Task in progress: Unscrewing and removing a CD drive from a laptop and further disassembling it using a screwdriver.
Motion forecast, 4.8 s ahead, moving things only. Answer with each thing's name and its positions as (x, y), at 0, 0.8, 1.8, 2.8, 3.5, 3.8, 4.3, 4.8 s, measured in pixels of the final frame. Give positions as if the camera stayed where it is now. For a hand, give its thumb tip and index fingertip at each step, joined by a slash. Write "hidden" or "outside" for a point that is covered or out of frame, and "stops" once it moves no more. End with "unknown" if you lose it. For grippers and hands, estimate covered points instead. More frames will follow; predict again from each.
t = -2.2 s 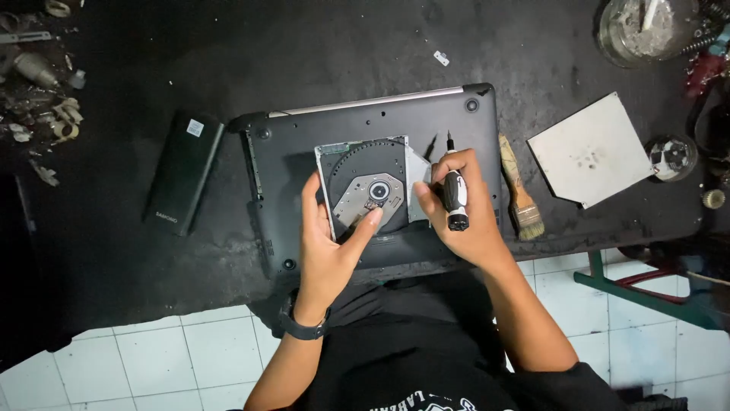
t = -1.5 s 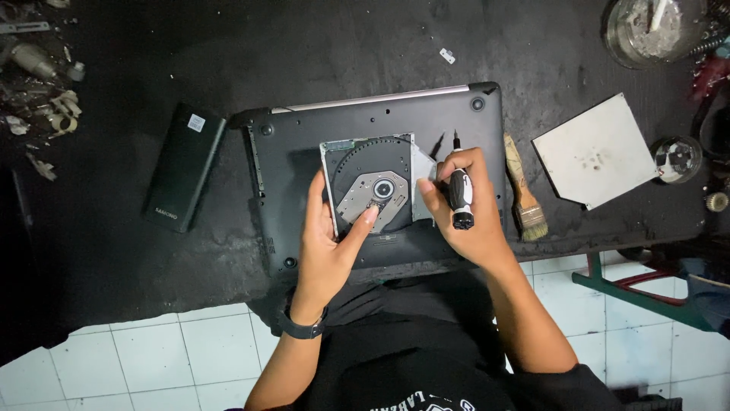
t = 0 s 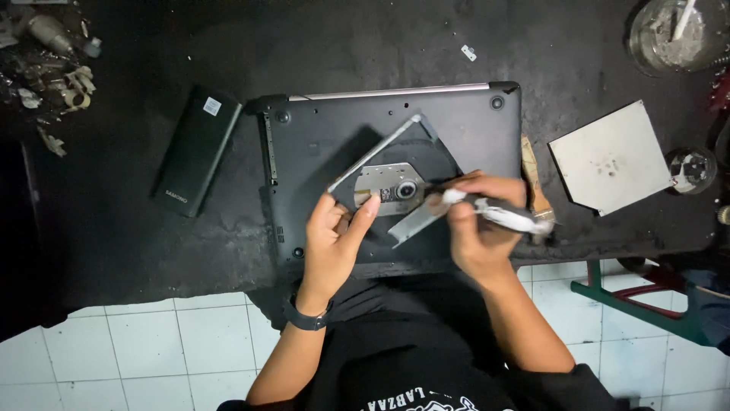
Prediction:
black and white screwdriver: (493, 210) (466, 176) (473, 174) (460, 156) (459, 174) (459, 181) stops
left hand: (379, 204)/(369, 189) (367, 193)/(350, 148) (366, 200)/(352, 158) (368, 199)/(349, 153) (366, 195)/(343, 146) (363, 195)/(341, 148) stops
right hand: (458, 200)/(468, 187) (426, 176)/(430, 170) (435, 177)/(434, 171) (419, 166)/(422, 162) (421, 181)/(421, 177) stops

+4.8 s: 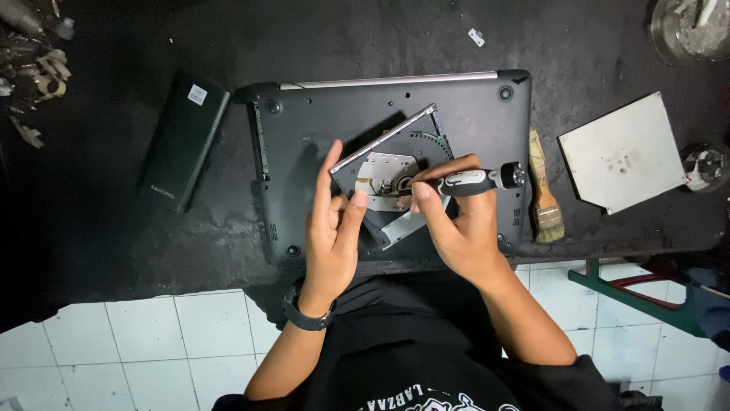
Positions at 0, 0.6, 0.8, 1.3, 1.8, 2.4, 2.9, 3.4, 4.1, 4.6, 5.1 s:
slim laptop CD drive: (398, 177) (398, 177) (397, 176) (397, 177) (398, 177) (394, 177) (342, 219) (387, 234) (353, 209) (353, 209) (346, 201)
black and white screwdriver: (465, 182) (470, 182) (473, 182) (468, 186) (466, 184) (507, 208) (550, 275) (526, 268) (546, 176) stops
left hand: (357, 195)/(334, 146) (357, 195)/(333, 145) (361, 190)/(333, 134) (361, 193)/(333, 136) (361, 195)/(335, 140) (359, 198)/(328, 148) (339, 245)/(291, 184) (371, 238)/(348, 199) (365, 241)/(320, 178) (344, 232)/(316, 178) (334, 227)/(313, 182)
right hand: (417, 182)/(418, 175) (425, 182)/(424, 174) (426, 182)/(427, 175) (423, 182)/(426, 175) (423, 180)/(427, 174) (473, 190)/(478, 176) (534, 248)/(542, 235) (515, 242)/(517, 232) (562, 182)/(536, 148) (553, 197)/(554, 147) (629, 192)/(689, 149)

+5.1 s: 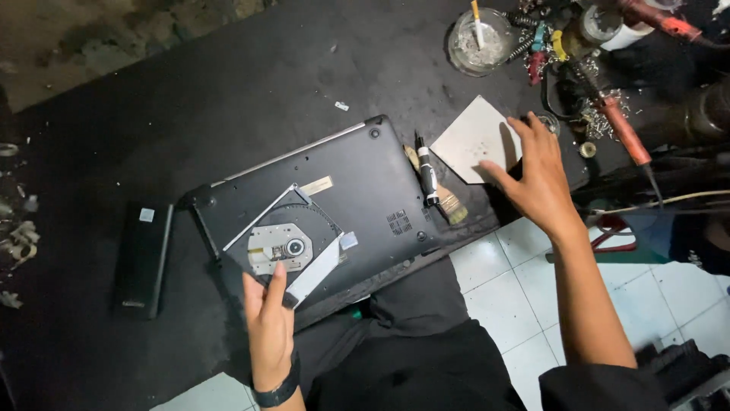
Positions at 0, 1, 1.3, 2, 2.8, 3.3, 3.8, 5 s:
slim laptop CD drive: (285, 245) (289, 244) (289, 245) (277, 239) (305, 250) (312, 250) (344, 273) (334, 252)
gray metal drive cover plate: (477, 142) (489, 142) (495, 135) (335, 257) (329, 262) (333, 263) (362, 285) (372, 273)
left hand: (277, 266)/(256, 242) (277, 265)/(263, 232) (275, 265)/(257, 231) (216, 277)/(238, 245) (284, 286)/(271, 251) (287, 285)/(277, 251) (311, 332)/(309, 292) (286, 298)/(300, 254)
right hand: (485, 164)/(506, 122) (490, 158)/(538, 98) (519, 136)/(556, 111) (352, 204)/(347, 204) (352, 210)/(348, 208) (359, 213)/(352, 210) (386, 251)/(398, 235) (400, 218)/(401, 212)

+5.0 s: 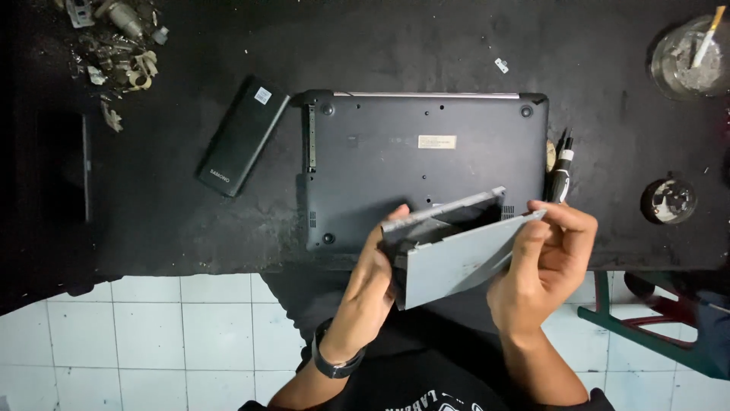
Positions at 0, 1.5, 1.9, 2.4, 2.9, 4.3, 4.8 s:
slim laptop CD drive: (445, 224) (460, 255) (459, 256) (455, 254) (439, 248) (418, 276) (416, 286)
gray metal drive cover plate: (461, 259) (459, 276) (457, 275) (451, 272) (438, 260) (419, 285) (417, 299)
left hand: (380, 247)/(403, 208) (393, 288)/(417, 255) (393, 287)/(415, 256) (388, 281)/(414, 247) (397, 272)/(403, 233) (394, 277)/(393, 255) (397, 282)/(386, 267)
right hand: (543, 222)/(542, 215) (529, 238)/(541, 236) (523, 236)/(535, 231) (515, 241)/(532, 241) (488, 236)/(510, 217) (441, 298)/(458, 287) (441, 300)/(445, 289)

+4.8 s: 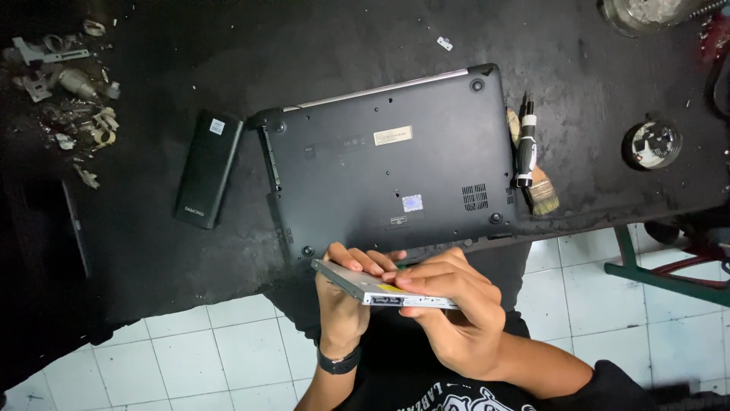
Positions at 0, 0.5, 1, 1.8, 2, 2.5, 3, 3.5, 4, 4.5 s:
slim laptop CD drive: (382, 288) (396, 270) (378, 273) (380, 266) (376, 255) (397, 264) (402, 255) (426, 218) (394, 243) (404, 277)
gray metal drive cover plate: (384, 300) (396, 274) (381, 282) (382, 272) (378, 259) (398, 270) (403, 267) (426, 224) (395, 251) (410, 276)
left hand: (365, 286)/(357, 272) (368, 270)/(377, 265) (368, 274)/(361, 263) (361, 275)/(358, 259) (359, 273)/(359, 252) (384, 274)/(383, 260) (398, 289)/(386, 256) (389, 258)/(353, 212) (358, 250)/(360, 235) (358, 289)/(386, 203)
right hand: (404, 299)/(405, 287) (391, 286)/(436, 256) (441, 262)/(433, 266) (449, 257)/(440, 248) (445, 239)/(434, 227) (437, 258)/(430, 241) (454, 254)/(447, 244) (477, 218)/(471, 221) (456, 247)/(445, 255) (451, 235)/(418, 228)

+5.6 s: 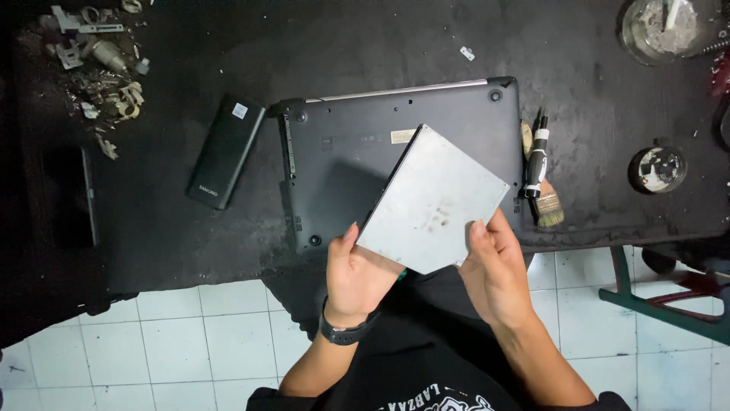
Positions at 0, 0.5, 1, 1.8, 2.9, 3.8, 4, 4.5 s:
slim laptop CD drive: (431, 200) (419, 205) (398, 207) (386, 205) (371, 189) stops
black and white screwdriver: (536, 158) (536, 158) (536, 158) (536, 158) (466, 272) (422, 286) (435, 280) (497, 240)
gray metal drive cover plate: (433, 202) (423, 208) (403, 209) (386, 206) (371, 189) stops
left hand: (354, 223)/(408, 194) (373, 226)/(382, 267) (412, 245)/(364, 183) (360, 212)/(351, 188) (425, 296)/(426, 280) (400, 287)/(400, 301) (399, 287)/(402, 293) (239, 178)/(202, 152)
right hand: (479, 223)/(464, 190) (442, 234)/(426, 207) (429, 236)/(400, 220) (536, 190)/(567, 152) (490, 276)/(472, 259) (421, 293)/(415, 276) (408, 284)/(408, 280) (475, 238)/(469, 216)

